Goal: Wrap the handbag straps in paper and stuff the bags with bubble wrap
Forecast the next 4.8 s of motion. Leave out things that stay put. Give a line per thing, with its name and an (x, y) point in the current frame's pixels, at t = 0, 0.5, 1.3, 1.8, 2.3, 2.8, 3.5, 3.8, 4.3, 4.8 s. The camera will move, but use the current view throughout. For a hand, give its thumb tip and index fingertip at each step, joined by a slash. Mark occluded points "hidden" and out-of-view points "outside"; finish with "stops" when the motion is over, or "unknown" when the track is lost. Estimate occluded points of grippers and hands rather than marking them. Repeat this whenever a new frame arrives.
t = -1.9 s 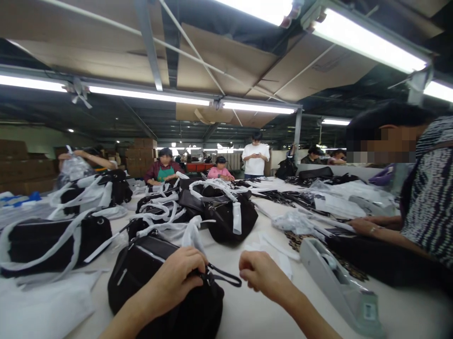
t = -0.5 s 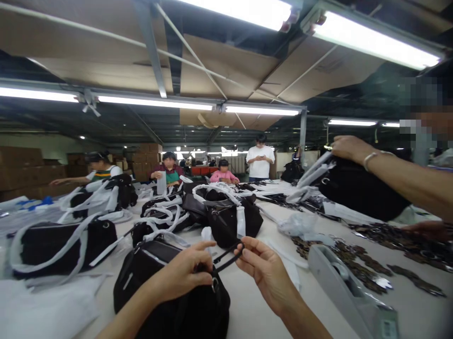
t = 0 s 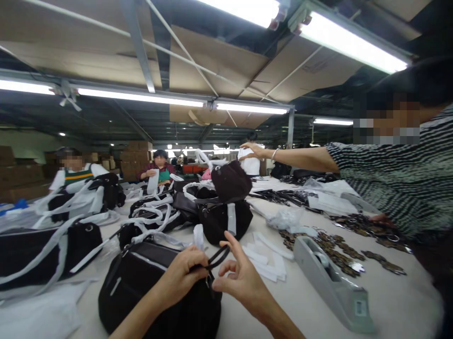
black handbag with silver zipper: (157, 292) (162, 274) (161, 267) (149, 277) (147, 281) (147, 276) (145, 279) (146, 280) (144, 281) (144, 284)
small white wrapping paper: hidden hidden (265, 269) (249, 259) (244, 260) (243, 259) (241, 266) (241, 261) stops
left hand: (206, 272)/(202, 280) (207, 269)/(213, 261) (214, 268)/(214, 279) (212, 270)/(210, 280) (211, 270)/(208, 280) (211, 271)/(206, 281) (211, 272)/(209, 283) (213, 274)/(210, 285) (212, 273)/(208, 284) (212, 278)/(208, 285)
right hand: (212, 284)/(223, 235) (209, 260)/(212, 260) (274, 255)/(277, 258) (255, 275)/(252, 263) (237, 275)/(237, 280) (249, 265)/(247, 269) (242, 268)/(241, 270) (241, 259)/(238, 258) (242, 258)/(237, 255) (241, 259)/(232, 254)

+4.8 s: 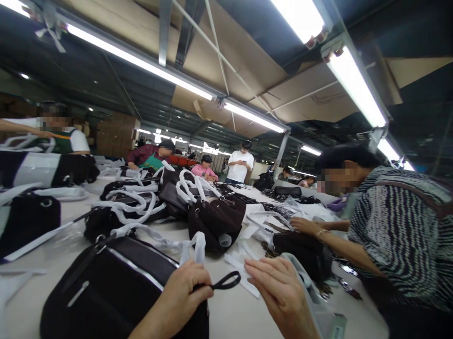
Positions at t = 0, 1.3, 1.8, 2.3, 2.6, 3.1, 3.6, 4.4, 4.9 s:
black handbag with silver zipper: (124, 292) (122, 299) (126, 294) (121, 289) (122, 290) (123, 296) (123, 295) (125, 293) (127, 311)
small white wrapping paper: (251, 276) (252, 295) (253, 286) (252, 290) (247, 288) (230, 277) (223, 282) (206, 270) (225, 301)
left hand: (210, 292)/(206, 300) (209, 291)/(209, 301) (220, 293)/(224, 305) (227, 287)/(227, 307) (229, 289)/(229, 307) (209, 286)/(222, 281) (203, 296)/(215, 292) unknown
right hand: (251, 276)/(241, 268) (233, 302)/(227, 286) (235, 285)/(229, 289) (247, 311)/(232, 267) (251, 300)/(234, 278) (231, 286)/(210, 255) (228, 294)/(201, 258) (210, 267)/(199, 228) (220, 287)/(215, 298)

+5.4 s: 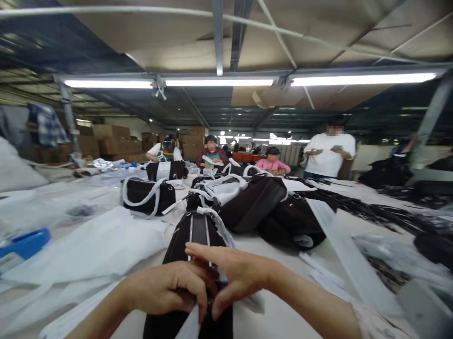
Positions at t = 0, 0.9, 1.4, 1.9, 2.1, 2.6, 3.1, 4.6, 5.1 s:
black handbag with silver zipper: (193, 278) (177, 265) (174, 269) (174, 270) (177, 266) (179, 266) stops
small white wrapping paper: (190, 324) outside outside (68, 334) (63, 335) (81, 328) (94, 300) (101, 332) (92, 325)
left hand: (202, 312)/outside (147, 300)/(159, 303) (115, 334)/(115, 300) (114, 302)/(116, 312) (112, 302)/(113, 312) (122, 309)/(123, 288) (124, 299)/(112, 295) (117, 295)/(121, 303) unknown
right hand: (214, 326)/(184, 250) (151, 331)/(133, 308) (130, 322)/(118, 300) outside/(113, 299) (132, 324)/(114, 298) (132, 307)/(119, 304) (136, 297)/(128, 294) (135, 290)/(124, 284) unknown

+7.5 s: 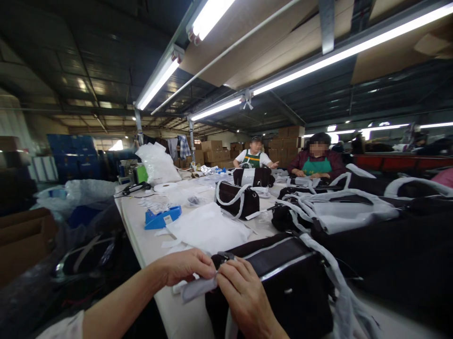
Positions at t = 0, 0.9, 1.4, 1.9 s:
small white wrapping paper: (198, 286) (216, 280) (217, 282) hidden
left hand: (215, 280)/(212, 281) (215, 279)/(212, 293) (217, 275)/(211, 299) (212, 288)/(221, 276)
right hand: (221, 283)/(212, 282) (225, 273)/(221, 284) (223, 273)/(220, 284) (223, 274)/(222, 274)

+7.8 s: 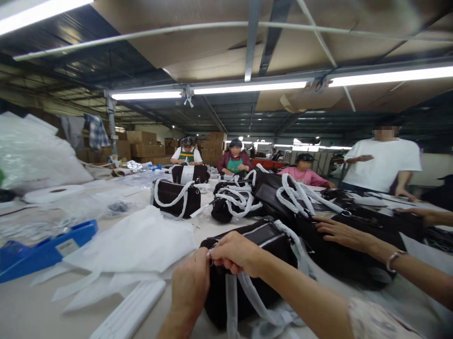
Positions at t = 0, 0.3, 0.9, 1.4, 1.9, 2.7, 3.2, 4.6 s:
small white wrapping paper: (210, 255) (213, 253) (218, 259) (214, 262) (216, 256) (212, 258) (213, 255) (211, 247)
left hand: (204, 255)/(207, 262) (212, 254)/(210, 263) (221, 263)/(210, 260) (218, 265)/(207, 262) (216, 262)/(209, 260) (213, 261)/(206, 255) (215, 254)/(208, 257) (215, 247)/(213, 248)
right hand: (213, 258)/(217, 260) (216, 257)/(223, 254) (219, 259)/(228, 255) (215, 268)/(227, 268) (233, 271)/(230, 272) (219, 258)/(214, 258) (221, 262)/(213, 254) (219, 246)/(216, 253)

